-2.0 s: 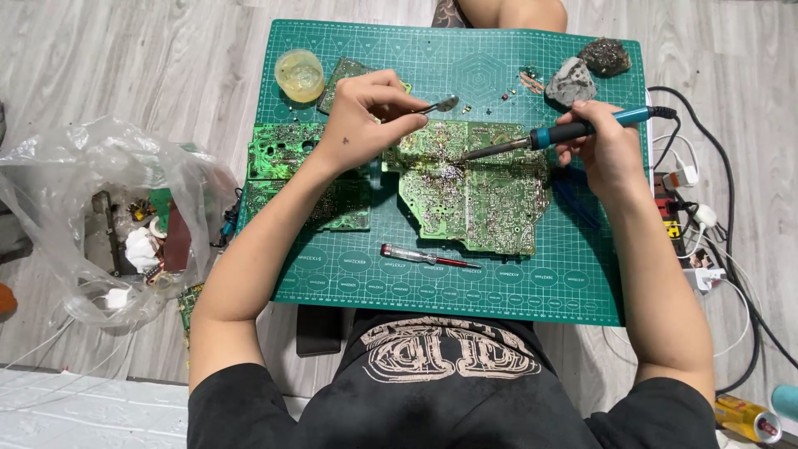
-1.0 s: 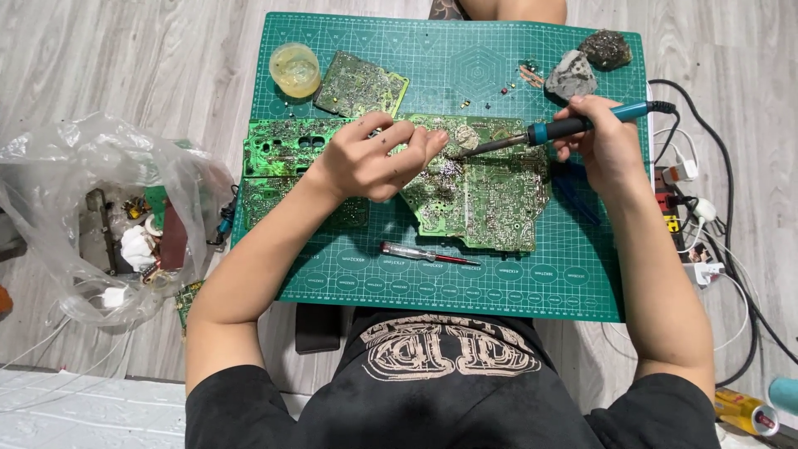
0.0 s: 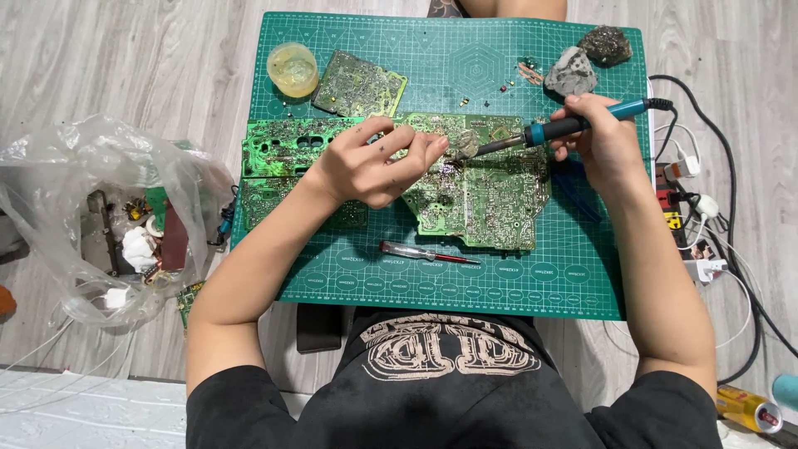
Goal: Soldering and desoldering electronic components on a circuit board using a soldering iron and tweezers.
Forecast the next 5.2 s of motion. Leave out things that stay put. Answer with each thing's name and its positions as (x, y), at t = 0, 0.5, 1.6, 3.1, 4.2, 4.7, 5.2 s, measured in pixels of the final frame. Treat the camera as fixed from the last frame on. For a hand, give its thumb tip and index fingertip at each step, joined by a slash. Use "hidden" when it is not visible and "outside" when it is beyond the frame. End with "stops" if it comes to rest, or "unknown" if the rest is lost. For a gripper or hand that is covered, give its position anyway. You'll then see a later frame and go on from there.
curved metal tweezers: hidden hidden hidden (346, 78) (347, 81) (359, 75) (388, 80)
flat round silver solder piece: (468, 145) (468, 147) (422, 59) (357, 82) (360, 79) (358, 76) hidden
left hand: (437, 138)/(434, 144) (439, 139)/(435, 144) (382, 63)/(400, 59) (342, 82)/(338, 78) (341, 86)/(337, 83) (359, 75)/(356, 62) (392, 75)/(389, 72)

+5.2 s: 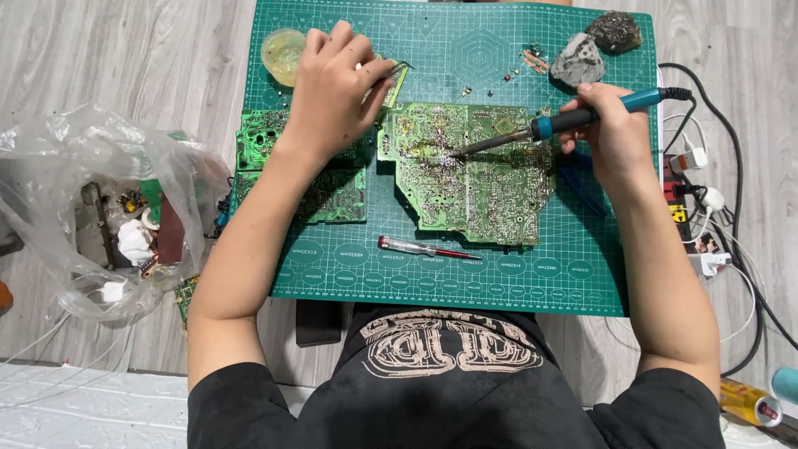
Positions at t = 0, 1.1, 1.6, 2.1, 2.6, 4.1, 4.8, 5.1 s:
teal and black soldering iron: (556, 123) (548, 114) (547, 112) (555, 114) (562, 112) (564, 113) (543, 120) (538, 121)
curved metal tweezers: (388, 72) (410, 95) (412, 94) (411, 95) (411, 97) (412, 98) (406, 83) (403, 63)
left hand: (392, 68)/(389, 64) (404, 98)/(406, 87) (405, 98)/(407, 87) (405, 98)/(407, 88) (404, 100)/(406, 90) (408, 100)/(406, 92) (406, 79)/(400, 71) (398, 64)/(393, 58)
right hand: (585, 87)/(575, 102) (571, 86)/(562, 110) (569, 84)/(563, 105) (578, 83)/(573, 104) (587, 84)/(584, 99) (587, 85)/(580, 101) (561, 93)/(558, 108) (560, 95)/(559, 106)

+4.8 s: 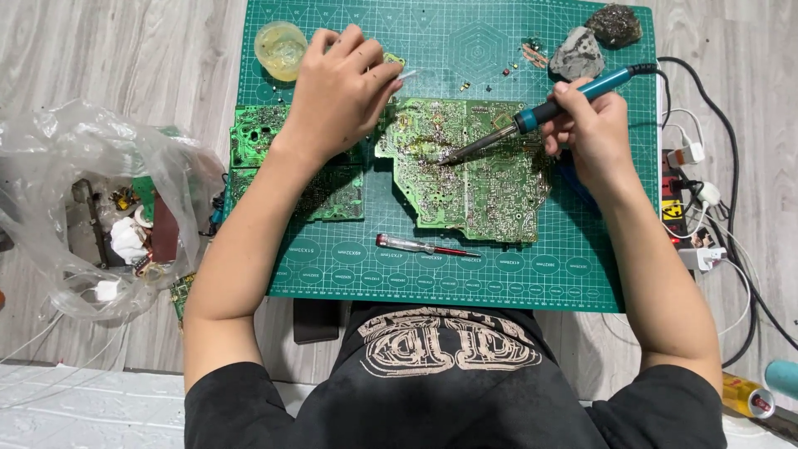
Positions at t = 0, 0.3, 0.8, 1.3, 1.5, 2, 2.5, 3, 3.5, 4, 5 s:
teal and black soldering iron: (540, 115) (534, 115) (524, 114) (524, 112) (522, 117) (521, 126) (529, 123) (533, 124) (577, 115) stops
curved metal tweezers: (400, 77) (396, 57) (395, 58) (393, 55) (392, 55) (394, 57) (392, 61) (373, 65) (386, 71) (339, 52) (342, 61)
left hand: (400, 73)/(393, 65) (391, 58)/(386, 52) (389, 59)/(383, 52) (387, 57)/(382, 51) (386, 57)/(381, 51) (387, 58)/(382, 53) (387, 61)/(383, 56) (368, 65)/(375, 51) (376, 66)/(386, 60) (317, 58)/(320, 46) (328, 66)/(323, 62)
right hand: (558, 87)/(554, 102) (556, 89)/(556, 100) (546, 93)/(543, 103) (549, 88)/(541, 97) (555, 91)/(547, 103) (557, 97)/(552, 112) (566, 91)/(556, 107) (569, 89)/(561, 104) (604, 78)/(602, 98) (608, 75)/(606, 94) (606, 72)/(602, 90)

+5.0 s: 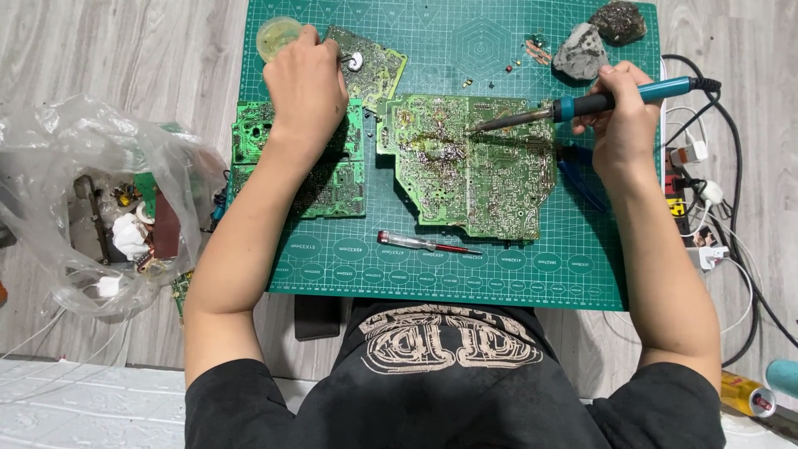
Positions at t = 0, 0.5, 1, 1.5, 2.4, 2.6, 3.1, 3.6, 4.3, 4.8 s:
teal and black soldering iron: (580, 106) (583, 106) (570, 102) (551, 109) stops
curved metal tweezers: (343, 57) (371, 54) (408, 95) stops
left hand: (328, 62)/(324, 58) (366, 50)/(370, 47) (401, 97)/(407, 87) stops
right hand: (609, 69)/(604, 86) (613, 65)/(608, 83) (610, 67)/(599, 84) (580, 81)/(579, 98) stops

